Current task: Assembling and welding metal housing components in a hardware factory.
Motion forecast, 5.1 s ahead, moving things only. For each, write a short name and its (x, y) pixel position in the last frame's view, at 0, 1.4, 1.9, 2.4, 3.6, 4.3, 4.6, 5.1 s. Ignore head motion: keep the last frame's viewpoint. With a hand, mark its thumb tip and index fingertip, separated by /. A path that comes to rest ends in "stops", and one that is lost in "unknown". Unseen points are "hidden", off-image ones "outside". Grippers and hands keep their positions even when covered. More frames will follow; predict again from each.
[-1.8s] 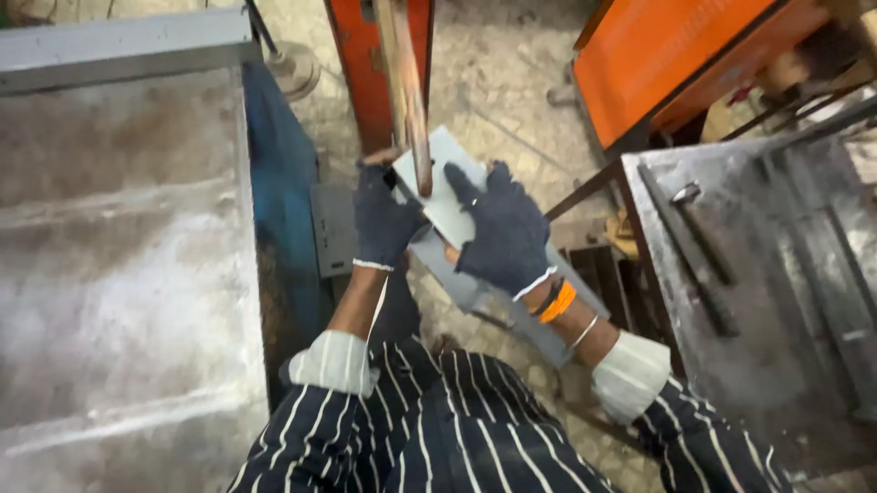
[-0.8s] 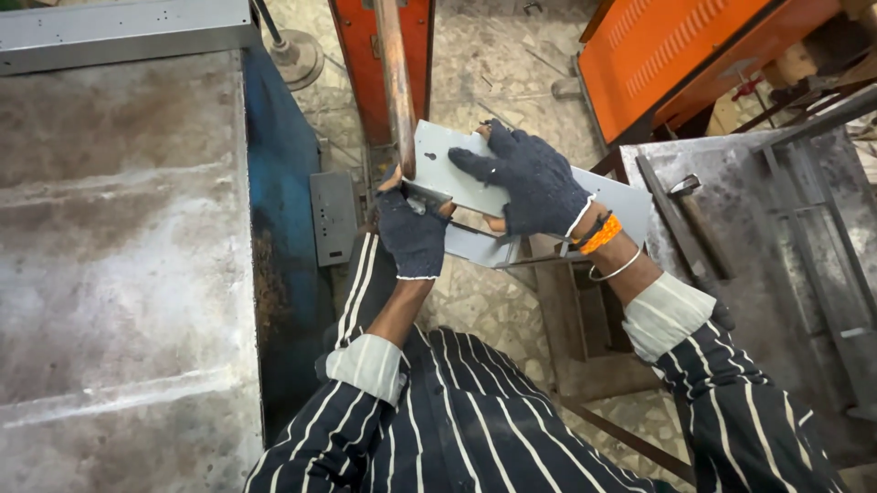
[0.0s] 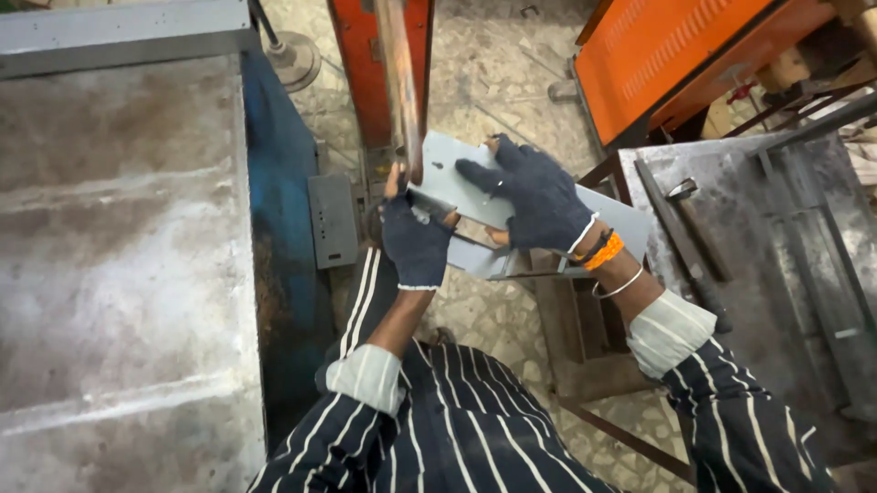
grey sheet-metal housing frame: (521, 212) (505, 227) (495, 249) (528, 261) (623, 274) (624, 259) stops
wooden-handled hammer: (696, 225) (696, 225) (696, 225) (696, 225) (740, 218) (813, 199) (809, 247) (811, 260)
small flat metal strip: (430, 205) (427, 209) hidden hidden (628, 207) (623, 191) (625, 191) (630, 189)
left hand: (459, 215)/(399, 165) (454, 221)/(400, 160) (447, 216)/(411, 180) (414, 220)/(421, 199) (614, 207)/(598, 216) (612, 193)/(599, 207) stops
right hand: (491, 232)/(460, 164) (478, 244)/(461, 171) (469, 252)/(469, 177) (490, 274)/(491, 195) (744, 243)/(744, 234) (823, 231)/(794, 242) (838, 280)/(828, 277) (838, 297)/(830, 310)

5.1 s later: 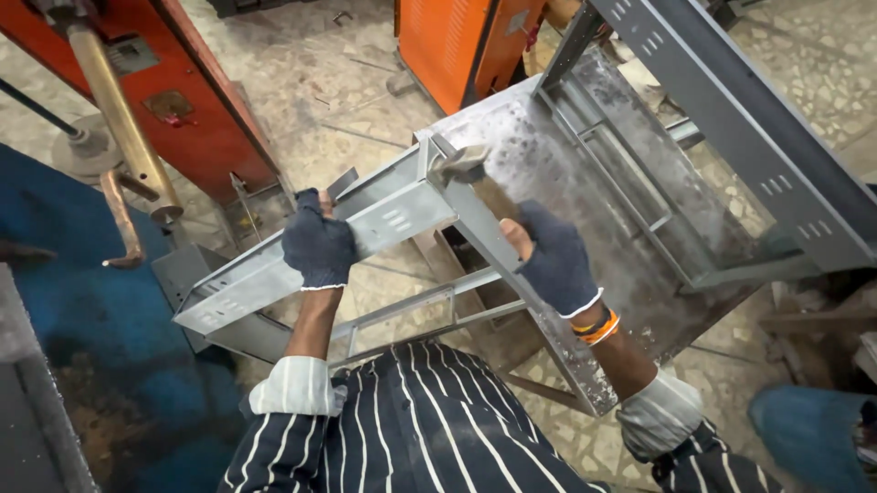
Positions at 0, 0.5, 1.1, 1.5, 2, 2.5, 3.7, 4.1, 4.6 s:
grey sheet-metal housing frame: (370, 253) (368, 262) (363, 268) (366, 258) (371, 253) (363, 263) (255, 306) (193, 339) (172, 336)
wooden-handled hammer: (488, 194) (472, 167) (472, 184) (488, 204) (481, 205) (489, 147) (449, 178) stops
small flat metal strip: (341, 182) (351, 188) (359, 195) (354, 187) (349, 189) (321, 205) (224, 260) (76, 311) outside
left hand: (321, 190)/(326, 204) (331, 197)/(329, 202) (341, 207)/(334, 209) (336, 197)/(331, 202) (329, 197)/(336, 209) (303, 218)/(309, 230) (214, 296)/(209, 284) (255, 302)/(240, 285) outside
right hand: (503, 223)/(518, 234) (499, 193)/(539, 190) (496, 200)/(531, 190) (503, 233)/(508, 258) (497, 227)/(505, 242) (489, 180)/(488, 153) (341, 285)/(342, 265) (257, 331)/(260, 315) (223, 340)/(257, 328)

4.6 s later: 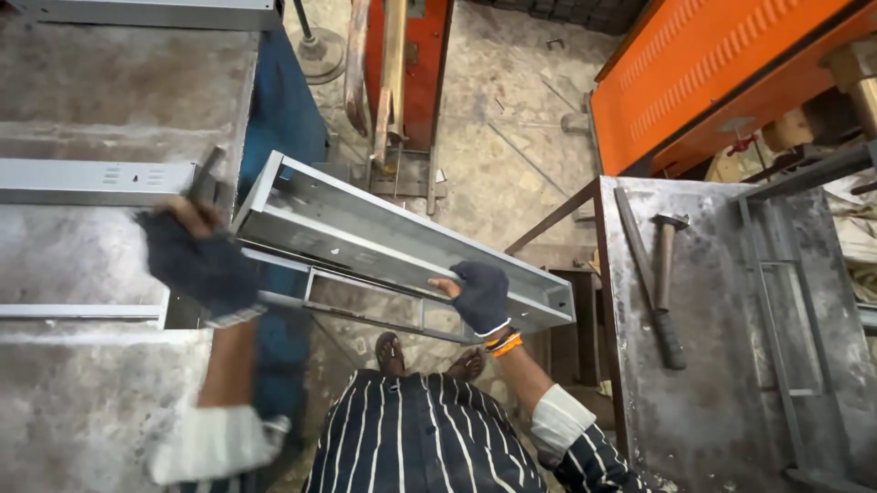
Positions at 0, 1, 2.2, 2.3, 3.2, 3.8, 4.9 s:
grey sheet-metal housing frame: (397, 253) (294, 289) (322, 203) (321, 203) (297, 205) (293, 206) (322, 204)
small flat metal strip: (206, 175) (300, 200) (315, 118) (314, 116) (334, 172) (322, 182) (391, 164)
left hand: (177, 197)/(201, 212) (277, 202)/(289, 221) (288, 115)/(303, 135) (286, 114)/(302, 134) (305, 162)/(303, 170) (312, 173)/(313, 174) (339, 134)/(328, 138)
right hand: (431, 280)/(457, 284) (380, 248)/(385, 212) (355, 191)/(401, 129) (354, 191)/(401, 131) (371, 184)/(379, 179) (318, 195)/(336, 191) (412, 150)/(414, 142)

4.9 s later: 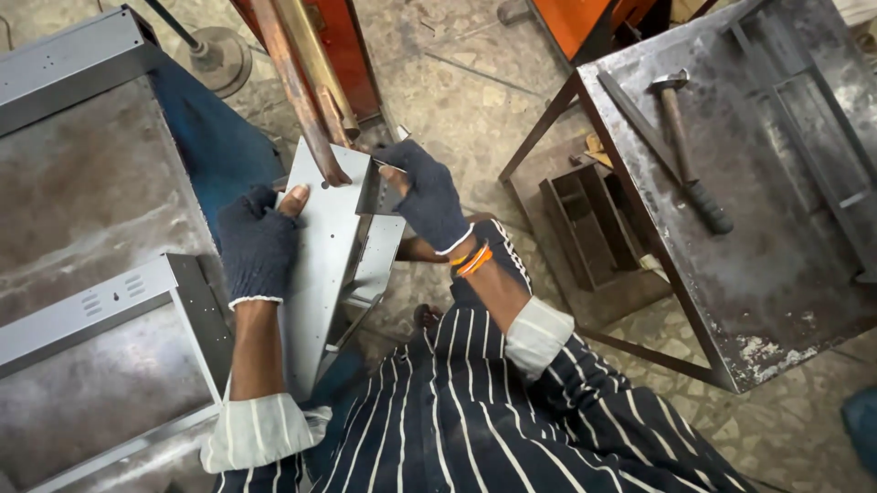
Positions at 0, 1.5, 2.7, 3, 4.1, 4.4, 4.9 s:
left hand: (302, 188)/(290, 195) (299, 179)/(287, 190) (289, 175)/(282, 191) (296, 176)/(282, 191) (300, 184)/(285, 198) stops
right hand: (384, 167)/(381, 156) (386, 190)/(359, 136) (364, 153)/(352, 135) (364, 159)/(356, 140) (373, 172)/(365, 159) stops

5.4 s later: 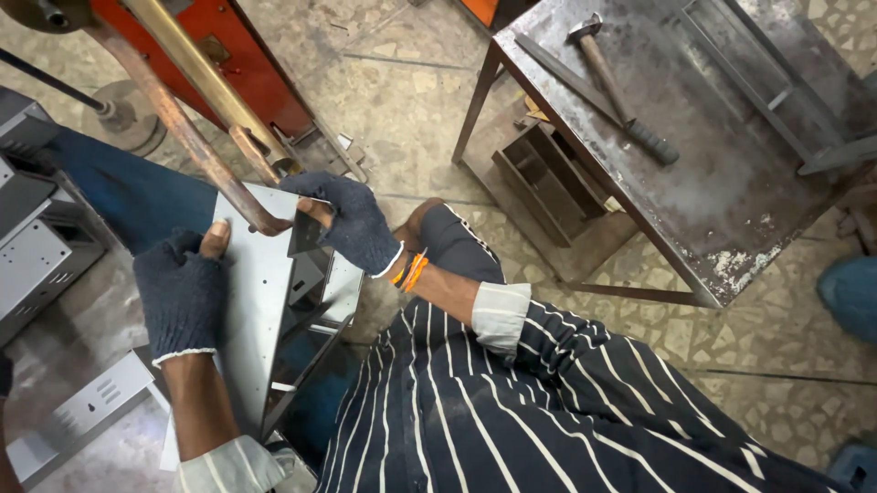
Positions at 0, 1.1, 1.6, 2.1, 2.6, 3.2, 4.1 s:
right hand: (298, 201)/(287, 184) (299, 262)/(291, 185) (292, 253)/(292, 188) (294, 253)/(294, 190) (295, 263)/(295, 196) (299, 240)/(303, 192) (316, 251)/(305, 195)

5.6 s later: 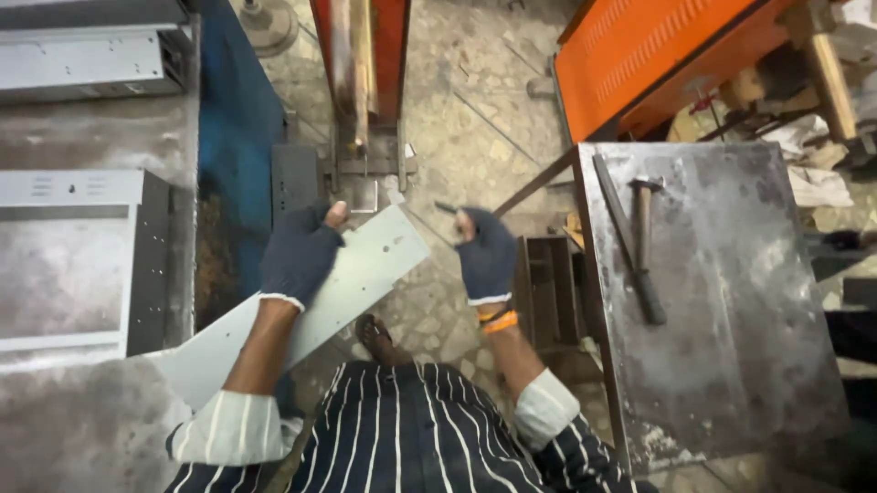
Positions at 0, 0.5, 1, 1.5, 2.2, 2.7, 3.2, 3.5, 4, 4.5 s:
grey sheet-metal housing frame: (315, 301) (395, 360) (483, 359) (646, 389) outside outside outside outside outside outside
small flat metal strip: (447, 208) (407, 226) (326, 236) (394, 199) (582, 250) (636, 243) (676, 245) (688, 252) (537, 235) (335, 251)
left hand: (341, 208)/(338, 222) (410, 251)/(403, 263) (345, 262)/(345, 284) (401, 233)/(381, 256) (578, 259)/(579, 262) (634, 255)/(630, 258) (673, 255)/(668, 260) (684, 261)/(681, 265) (545, 245)/(540, 241) (351, 256)/(349, 263)
right hand: (463, 217)/(461, 215) (510, 281)/(505, 252) (510, 299)/(520, 289) (629, 338)/(666, 330) (859, 291)/outside outside outside outside (598, 209)/(609, 183) (345, 245)/(347, 242)

